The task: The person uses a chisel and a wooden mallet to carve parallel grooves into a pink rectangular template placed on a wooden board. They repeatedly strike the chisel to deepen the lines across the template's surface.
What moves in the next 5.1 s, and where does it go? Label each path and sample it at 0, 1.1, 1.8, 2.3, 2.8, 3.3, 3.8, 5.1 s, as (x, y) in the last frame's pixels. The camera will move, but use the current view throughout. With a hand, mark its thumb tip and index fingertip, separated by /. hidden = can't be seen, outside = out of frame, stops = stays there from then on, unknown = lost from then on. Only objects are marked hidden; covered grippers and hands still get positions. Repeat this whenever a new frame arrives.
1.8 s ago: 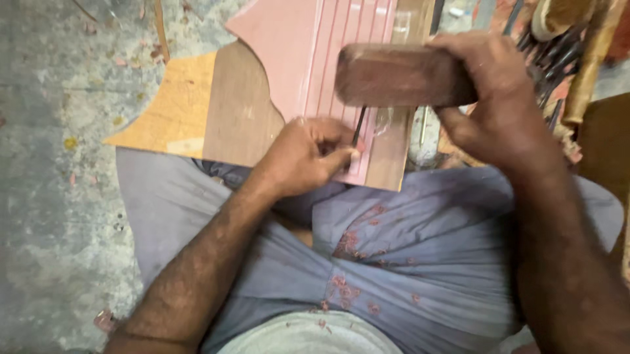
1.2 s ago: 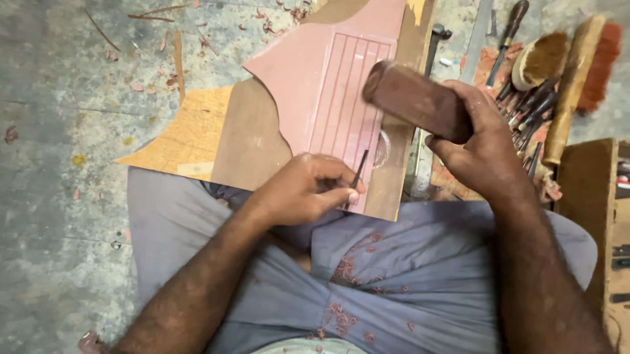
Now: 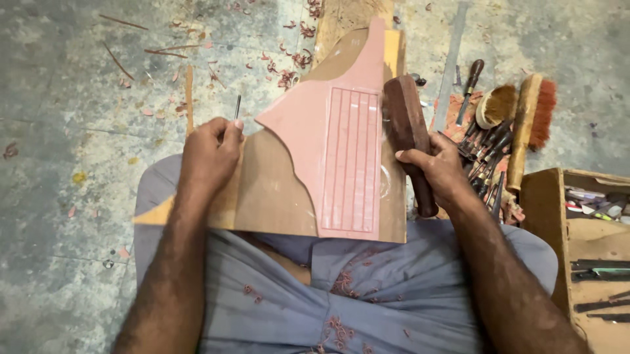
dark wooden block mallet: (411, 138) (406, 149) (407, 149) (401, 154) (430, 113) (447, 64) (453, 109) (428, 50)
thin metal chisel: (236, 114) hidden (265, 124) (263, 99) (240, 130) (212, 168) (151, 69) (348, 99)
wooden board with pink grooved template: (310, 159) (314, 172) (315, 173) (307, 168) (289, 148) (291, 147) (277, 118) (302, 143)
left hand: (239, 122)/(236, 138) (374, 270)/(374, 249) (264, 132)/(263, 144) (263, 107)/(260, 122) (217, 84)/(218, 97) (213, 180)/(217, 185) (159, 81)/(177, 93) (352, 118)/(357, 109)
right hand: (402, 154)/(405, 140) (392, 163)/(406, 141) (394, 166)/(409, 144) (385, 171)/(403, 151) (415, 147)/(441, 118) (432, 93)/(452, 64) (442, 139)/(461, 116) (430, 94)/(458, 35)

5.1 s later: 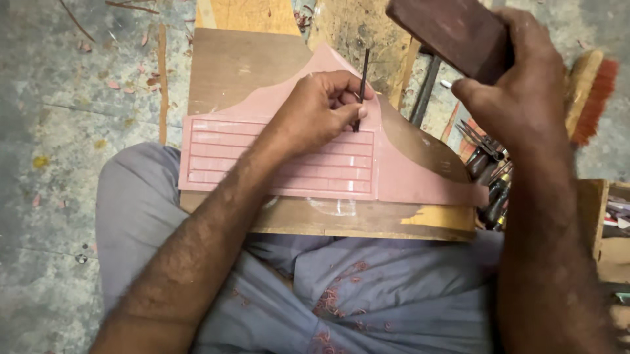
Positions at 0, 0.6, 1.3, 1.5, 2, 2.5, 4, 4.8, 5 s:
dark wooden block mallet: (458, 34) (477, 43) (463, 44) (443, 49) (452, 52) (446, 53) (427, 60) (431, 63) (431, 65)
thin metal chisel: (362, 88) (371, 94) (369, 96) (368, 99) (371, 105) (371, 114) (374, 109) (375, 115) (374, 129)
left hand: (365, 109)/(372, 100) (366, 115)/(376, 103) (365, 118)/(374, 108) (366, 120)/(374, 112) (371, 124)/(377, 119) (371, 133)/(377, 128) (372, 128)/(377, 122) (369, 133)/(374, 128) (369, 142)/(373, 133)
right hand: (456, 85)/(495, 17) (455, 81)/(492, 12) (456, 90)/(482, 15) (462, 91)/(472, 25) (468, 87)/(477, 29) (466, 93)/(476, 25) (462, 89)/(473, 32) (456, 104)/(456, 36) (446, 113)/(452, 46)

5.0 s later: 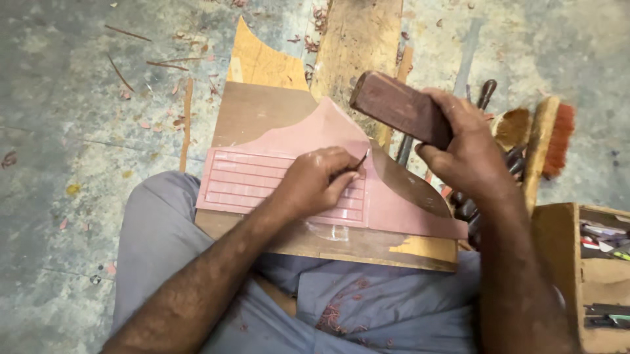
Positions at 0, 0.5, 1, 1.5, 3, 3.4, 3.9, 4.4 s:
dark wooden block mallet: (407, 110) (435, 106) (448, 116) (430, 112) (418, 118) (429, 121) (438, 122) (445, 121)
thin metal chisel: (359, 164) (275, 126) (341, 126) (342, 143) (357, 158) (358, 159) (357, 161) (357, 167)
left hand: (355, 176)/(358, 167) (291, 142)/(296, 137) (340, 145)/(343, 142) (342, 160)/(350, 152) (358, 176)/(364, 168) (354, 177)/(361, 171) (355, 178)/(361, 173) (356, 182)/(362, 177)
right hand: (422, 150)/(423, 94) (428, 149)/(450, 109) (431, 141)/(457, 106) (428, 149)/(451, 103) (431, 152)/(444, 110) (431, 151)/(446, 105) (433, 145)/(445, 99) (434, 145)/(446, 95)

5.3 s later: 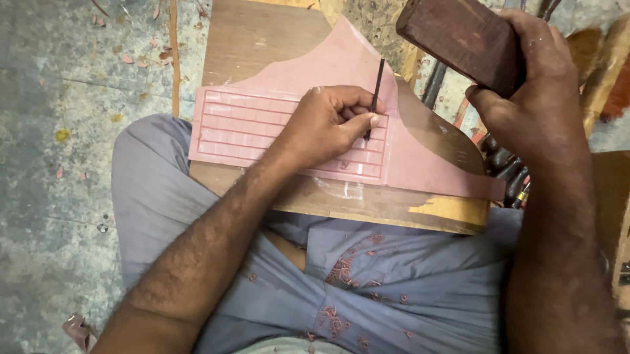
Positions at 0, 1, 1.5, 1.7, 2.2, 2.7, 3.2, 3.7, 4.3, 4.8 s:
dark wooden block mallet: (465, 41) (495, 42) (480, 38) (438, 47) (422, 67) (430, 68) (431, 68) (472, 58) (424, 65) (421, 73)
thin metal chisel: (375, 99) (378, 102) (377, 106) (371, 114) (294, 62) (334, 94) (369, 122) (371, 127) stops
left hand: (374, 118)/(380, 111) (376, 120)/(381, 117) (377, 127)/(380, 121) (372, 132)/(376, 125) (307, 87)/(314, 87) (360, 258)/(360, 253) (368, 146)/(369, 150) (367, 144)/(379, 134) (369, 148)/(379, 141) (371, 149)/(374, 150)
right hand: (476, 90)/(501, 28) (476, 80)/(502, 17) (467, 82)/(501, 6) (451, 104)/(465, 31) (424, 116)/(447, 55) (429, 117)/(453, 58) (432, 114)/(461, 54) (472, 95)/(493, 39) (451, 104)/(459, 39) (450, 104)/(452, 38)

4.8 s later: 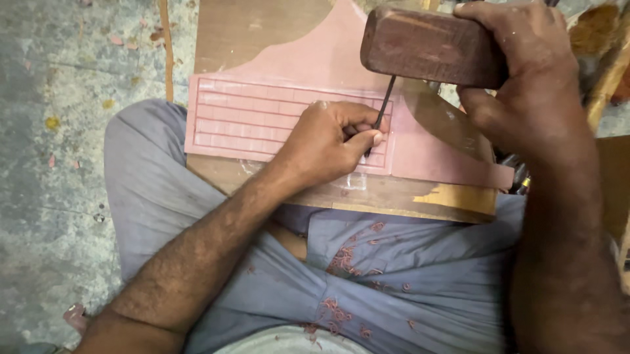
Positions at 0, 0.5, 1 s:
thin metal chisel: (381, 114) (382, 116) (378, 126)

